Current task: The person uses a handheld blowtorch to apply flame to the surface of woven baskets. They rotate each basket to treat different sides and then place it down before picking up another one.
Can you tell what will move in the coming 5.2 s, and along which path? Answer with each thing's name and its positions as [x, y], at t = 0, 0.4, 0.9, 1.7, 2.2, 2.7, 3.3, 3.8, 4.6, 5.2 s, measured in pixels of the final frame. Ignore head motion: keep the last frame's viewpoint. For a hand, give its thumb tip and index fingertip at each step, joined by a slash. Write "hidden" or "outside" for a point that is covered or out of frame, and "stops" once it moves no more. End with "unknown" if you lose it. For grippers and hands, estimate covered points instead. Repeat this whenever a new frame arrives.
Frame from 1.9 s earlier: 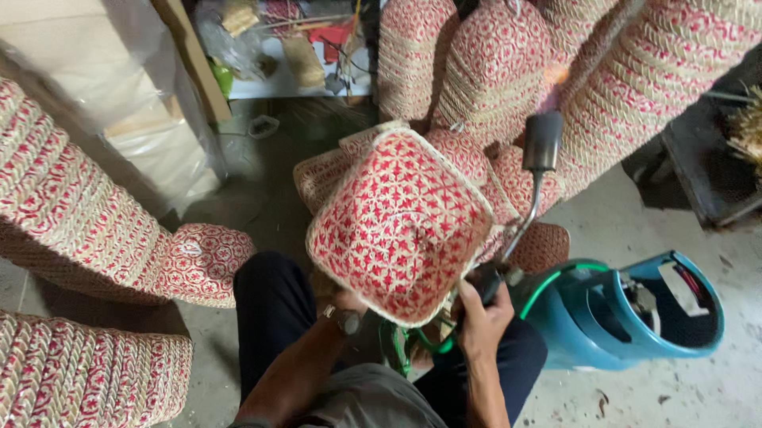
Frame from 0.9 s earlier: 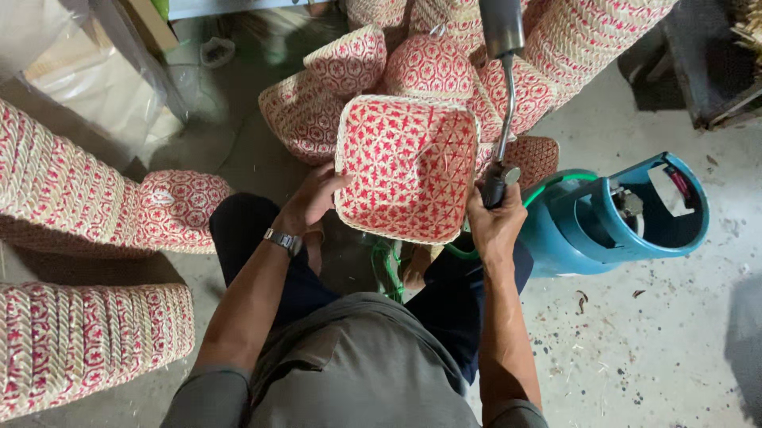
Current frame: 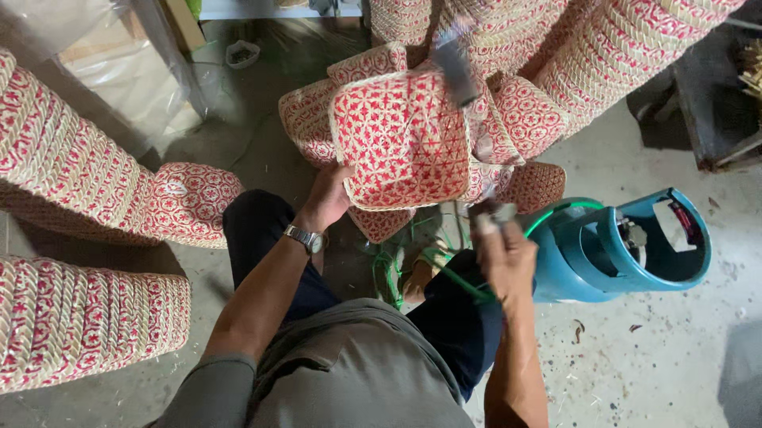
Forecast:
red and cream woven basket: [400, 140] [388, 126] [362, 113] [323, 92] [313, 95] [329, 115] [334, 116] [343, 130] [374, 148] [373, 135]
handheld gas blowtorch: [474, 143] [404, 174] [394, 187] [404, 193] [420, 170] [428, 164] [438, 179] [437, 165] [434, 171] [413, 200]
left hand: [353, 168]/[365, 153] [344, 165]/[349, 154] [328, 159]/[328, 132] [306, 153]/[294, 132] [303, 158]/[292, 139] [314, 164]/[311, 140] [300, 140]/[300, 123] [300, 142]/[303, 127] [328, 167]/[332, 150] [329, 150]/[330, 138]
right hand: [482, 222]/[477, 233] [428, 220]/[437, 213] [422, 221]/[435, 223] [433, 241]/[443, 230] [442, 224]/[451, 219] [446, 215]/[457, 215] [461, 227]/[469, 227] [456, 213]/[465, 213] [445, 209]/[456, 211] [432, 224]/[442, 224]

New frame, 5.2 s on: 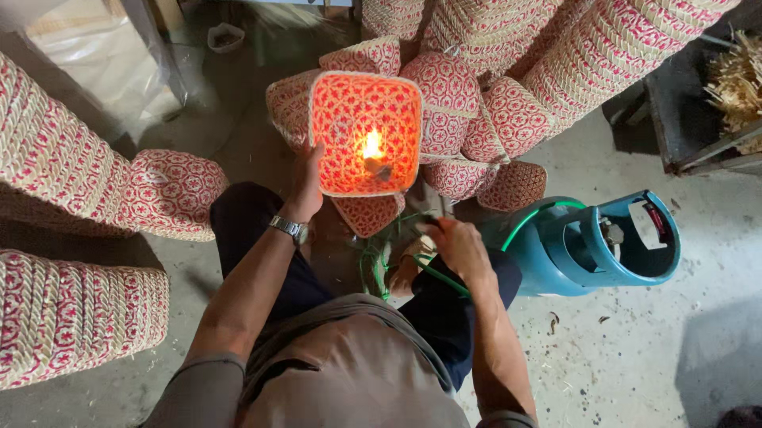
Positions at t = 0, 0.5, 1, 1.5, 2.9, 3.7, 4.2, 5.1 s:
red and cream woven basket: [366, 133] [370, 132] [381, 157] [423, 180] [433, 200] stops
handheld gas blowtorch: [407, 200] [407, 181] [486, 134] [515, 143] [524, 182] [538, 179] [546, 179] [544, 184]
left hand: [321, 147]/[321, 135] [320, 147]/[327, 133] [323, 160]/[341, 155] [363, 171]/[361, 153] [372, 148]/[369, 147] [387, 143]/[376, 133] [379, 141]/[372, 148] [373, 146]/[371, 150]
right hand: [425, 225]/[434, 225] [425, 218]/[432, 216] [461, 199]/[471, 205] [475, 215]/[488, 214] [477, 245]/[490, 251] [481, 246]/[497, 252] [485, 245]/[502, 250] [485, 252]/[503, 252]

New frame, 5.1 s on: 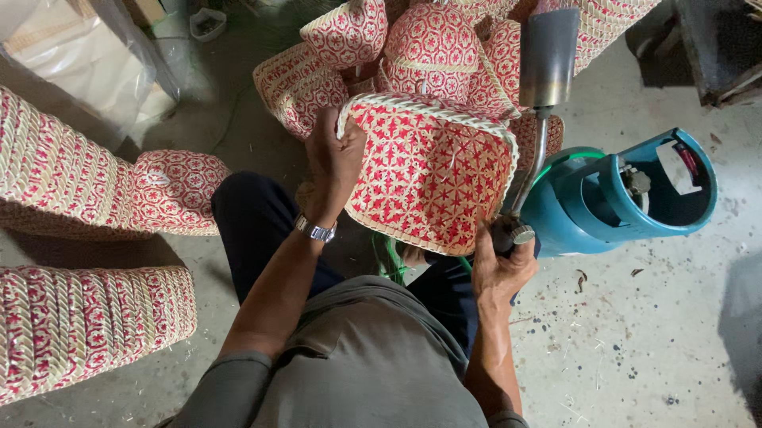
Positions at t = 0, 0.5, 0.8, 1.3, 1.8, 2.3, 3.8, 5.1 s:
red and cream woven basket: [426, 174] [422, 177] [432, 173] [430, 173] [345, 82] [323, 77] [286, 67] [284, 31]
handheld gas blowtorch: [541, 140] [531, 139] [545, 134] [555, 112] [533, 123] [432, 142] [448, 136] [412, 161]
left hand: [351, 121]/[348, 125] [351, 126]/[342, 130] [344, 135]/[342, 110] [351, 163]/[358, 160] [320, 127]/[318, 111] [294, 102]/[283, 77] [220, 80]/[233, 81] [230, 77]/[256, 56]
right hand: [481, 222]/[501, 221] [478, 220]/[499, 222] [488, 215]/[506, 217] [500, 194]/[517, 192] [526, 197]/[517, 221] [474, 203]/[480, 219] [486, 203]/[495, 225] [450, 212]/[452, 207]

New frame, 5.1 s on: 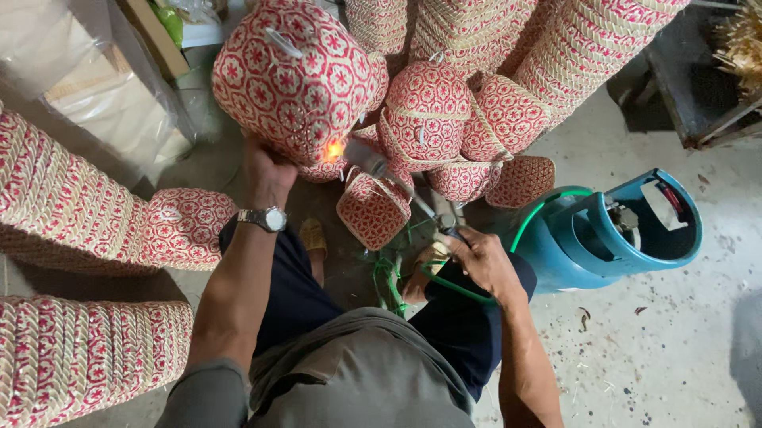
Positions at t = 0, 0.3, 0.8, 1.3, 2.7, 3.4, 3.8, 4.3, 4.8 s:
red and cream woven basket: [295, 81] [285, 82] [279, 80] [281, 105] [305, 124] [301, 119] [307, 127] [318, 132] [281, 118]
handheld gas blowtorch: [411, 193] [418, 178] [422, 176] [429, 169] [425, 170] [417, 182] [432, 154] [390, 140] [382, 167]
left hand: [246, 120]/[269, 102] [231, 116]/[259, 99] [208, 103]/[229, 85] [202, 108]/[215, 112] [256, 129]/[263, 138] [253, 138]/[262, 134] [255, 142]/[265, 137] [291, 147]/[298, 139] [265, 135]/[270, 126]
right hand: [447, 239]/[449, 234] [459, 234]/[466, 248] [461, 231]/[469, 248] [467, 224]/[475, 245] [456, 219]/[470, 224] [449, 231]/[454, 228] [462, 196]/[471, 212] [428, 186]/[436, 176] [424, 207]/[432, 192]

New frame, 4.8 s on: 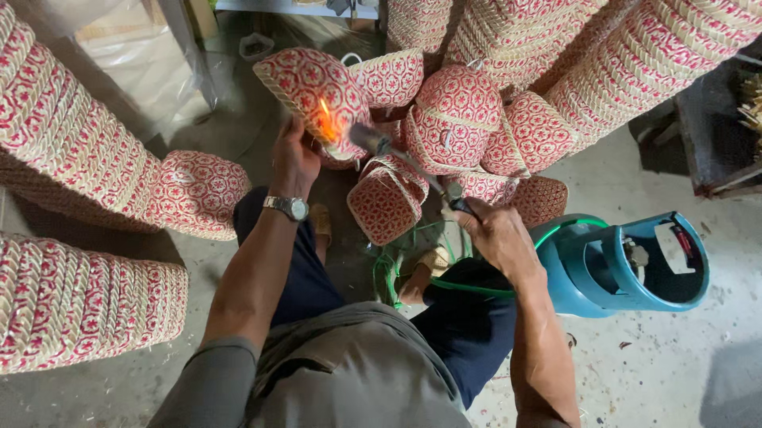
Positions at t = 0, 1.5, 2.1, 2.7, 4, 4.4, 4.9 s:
red and cream woven basket: [314, 100] [319, 87] [332, 94] [344, 124] [346, 121] [347, 142] [326, 76]
handheld gas blowtorch: [417, 169] [470, 162] [461, 136] [482, 138] [439, 152] [478, 145] [461, 179]
left hand: [295, 115]/[302, 106] [239, 82]/[252, 77] [284, 93]/[295, 91] [286, 106]/[295, 108] [342, 131]/[341, 117] [304, 120]/[309, 112] [277, 101]/[292, 90]
right hand: [453, 215]/[461, 202] [502, 209]/[502, 229] [493, 192]/[494, 205] [519, 190]/[518, 209] [476, 208]/[475, 208] [519, 198]/[519, 215] [499, 221]/[498, 233]

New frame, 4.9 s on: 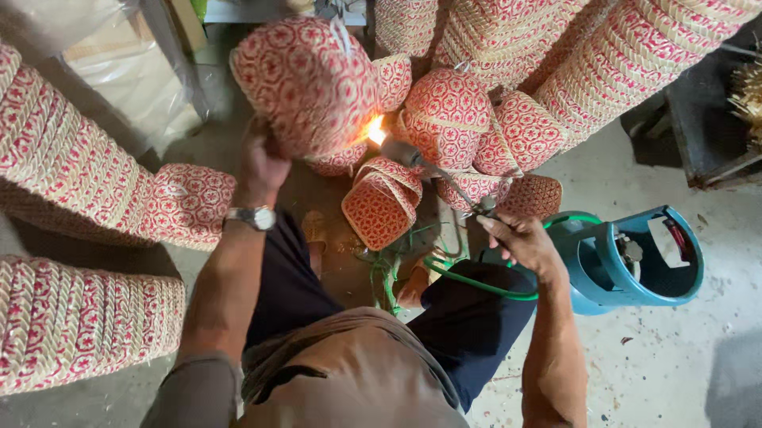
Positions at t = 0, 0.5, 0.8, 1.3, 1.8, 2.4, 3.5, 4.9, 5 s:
red and cream woven basket: [306, 87] [304, 105] [217, 95] [168, 184] [170, 184] [177, 184] [177, 191] stops
handheld gas blowtorch: [448, 181] [441, 169] [469, 153] [445, 148] [458, 137] [456, 139] [479, 143] [545, 167] [539, 167]
left hand: [260, 114]/[275, 102] [288, 126]/[291, 129] [181, 127]/[184, 113] [149, 225]/[145, 212] [155, 228]/[151, 215] [168, 210]/[153, 223] [211, 212]/[172, 204] [409, 100]/[409, 107] [408, 100]/[409, 105]
right hand: [487, 221]/[487, 233] [468, 213]/[470, 223] [486, 209]/[484, 228] [463, 206]/[462, 221] [469, 204]/[469, 216] [468, 204]/[468, 210] [474, 197]/[466, 210] [509, 210]/[501, 219] [507, 210]/[500, 219]

